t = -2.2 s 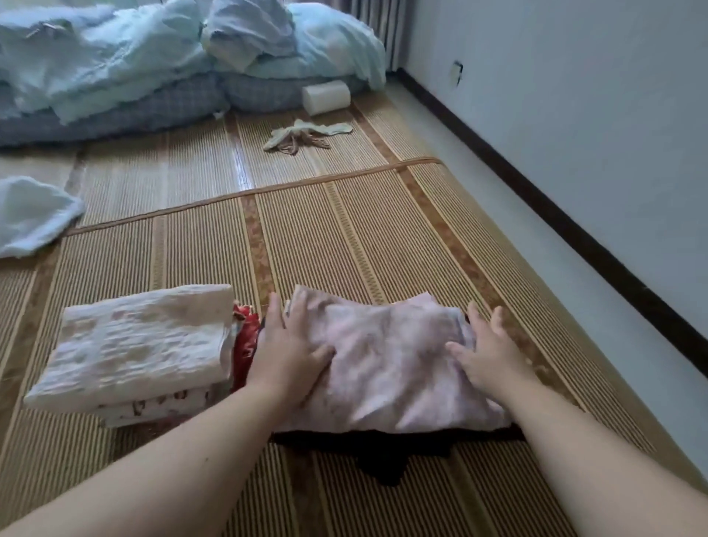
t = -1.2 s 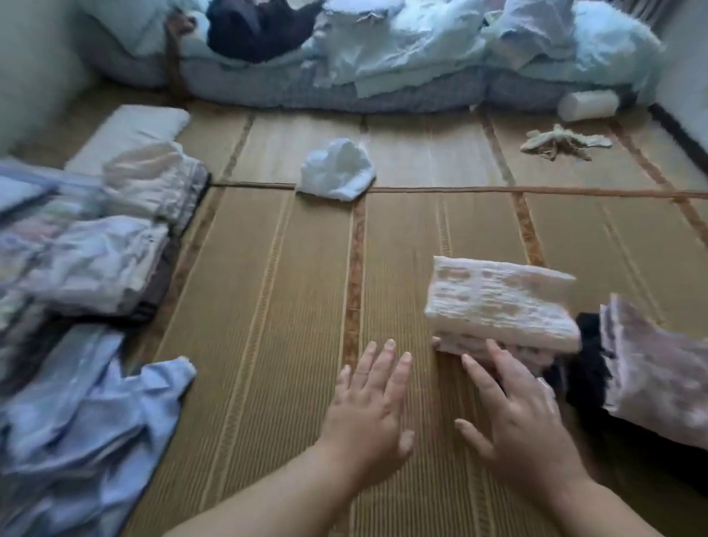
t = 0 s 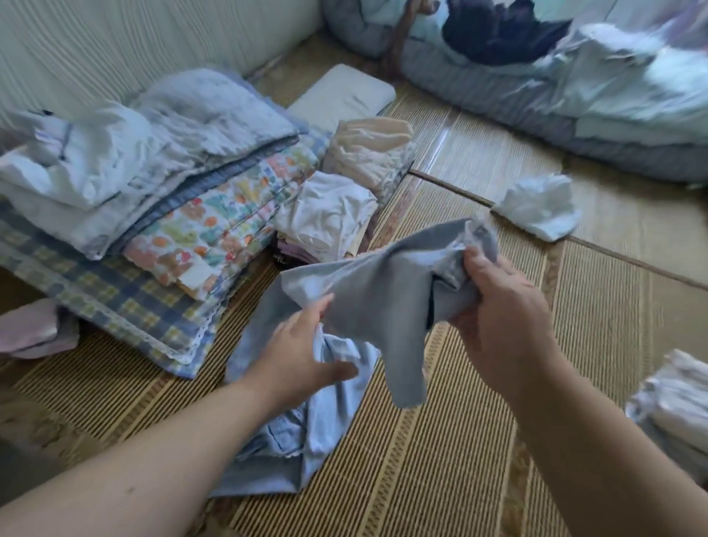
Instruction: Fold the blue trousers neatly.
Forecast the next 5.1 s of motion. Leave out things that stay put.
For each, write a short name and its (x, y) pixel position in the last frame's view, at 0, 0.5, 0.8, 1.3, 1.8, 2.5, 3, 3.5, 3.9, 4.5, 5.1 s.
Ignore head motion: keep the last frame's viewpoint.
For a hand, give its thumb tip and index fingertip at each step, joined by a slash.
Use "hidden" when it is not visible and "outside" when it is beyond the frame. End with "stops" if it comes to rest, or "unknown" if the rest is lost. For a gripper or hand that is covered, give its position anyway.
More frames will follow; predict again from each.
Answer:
light blue trousers: (343, 332) (365, 377) (352, 398) (674, 498) hidden hidden hidden hidden hidden hidden hidden
left hand: (359, 364)/(333, 291) (274, 427)/(248, 382) (306, 433)/(299, 409) (610, 348)/(579, 291) unknown
right hand: (463, 247)/(440, 250) (525, 368)/(529, 383) (473, 402)/(475, 391) (671, 371)/(682, 366) unknown

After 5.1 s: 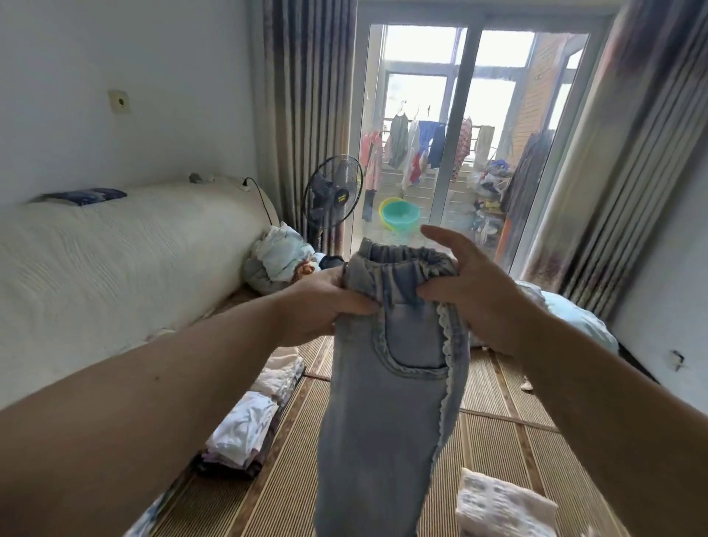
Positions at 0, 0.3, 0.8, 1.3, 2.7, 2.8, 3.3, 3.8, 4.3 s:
light blue trousers: (389, 393) (380, 394) (383, 331) (403, 400) outside outside outside outside outside
left hand: (378, 316)/(389, 298) (381, 309)/(384, 299) (384, 261)/(378, 263) (379, 398)/(378, 396) outside outside outside outside outside/(360, 517)
right hand: (415, 293)/(408, 232) (428, 310)/(420, 302) (426, 269)/(426, 252) (424, 412)/(418, 394) outside outside outside outside outside/(381, 510)

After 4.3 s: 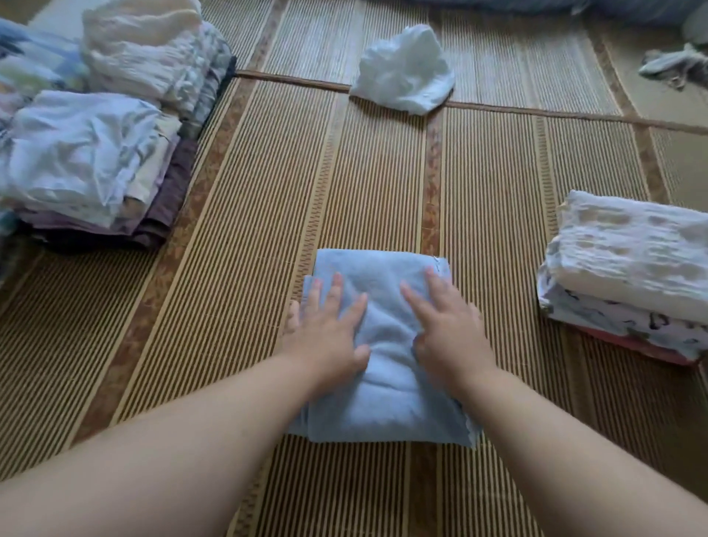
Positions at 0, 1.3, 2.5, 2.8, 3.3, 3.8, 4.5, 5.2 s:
light blue trousers: (382, 349) (452, 437) outside outside outside outside outside hidden
left hand: (371, 341)/(365, 287) (395, 389)/(388, 320) outside outside outside outside outside outside
right hand: (411, 328)/(405, 275) (500, 441)/(516, 439) outside outside outside outside outside unknown

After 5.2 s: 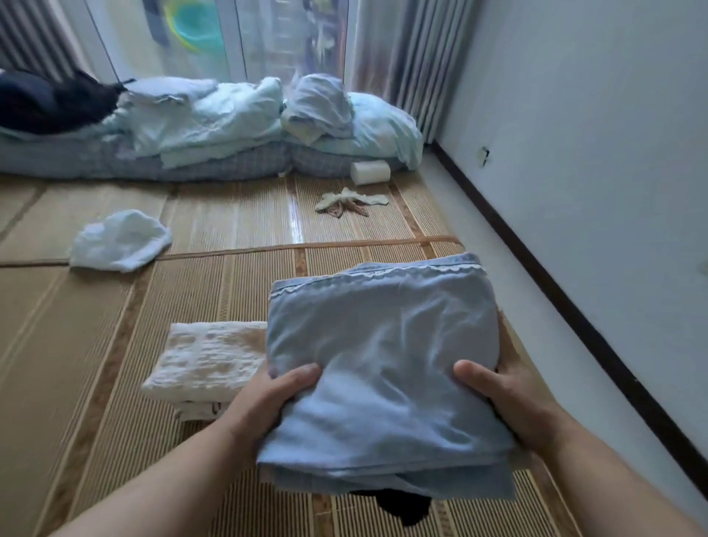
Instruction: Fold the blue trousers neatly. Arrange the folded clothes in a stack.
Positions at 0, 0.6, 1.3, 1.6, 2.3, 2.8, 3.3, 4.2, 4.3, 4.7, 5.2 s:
light blue trousers: (385, 376) outside outside outside outside stops
pink long-sleeve top: (518, 457) hidden hidden hidden outside stops
dark navy folded garment: (404, 505) outside outside outside stops
stack of folded clothes with cream top: (208, 365) (208, 365) (208, 365) (208, 365) (208, 365) (225, 367) (240, 372) (44, 411) outside outside outside
left hand: (324, 387)/(323, 358) outside outside outside outside (198, 355)/(159, 326) (215, 355)/(228, 366) outside outside outside outside
right hand: (458, 376)/(462, 304) outside outside outside outside (234, 368)/(287, 325) (244, 352)/(277, 355) outside/(60, 376) outside outside outside

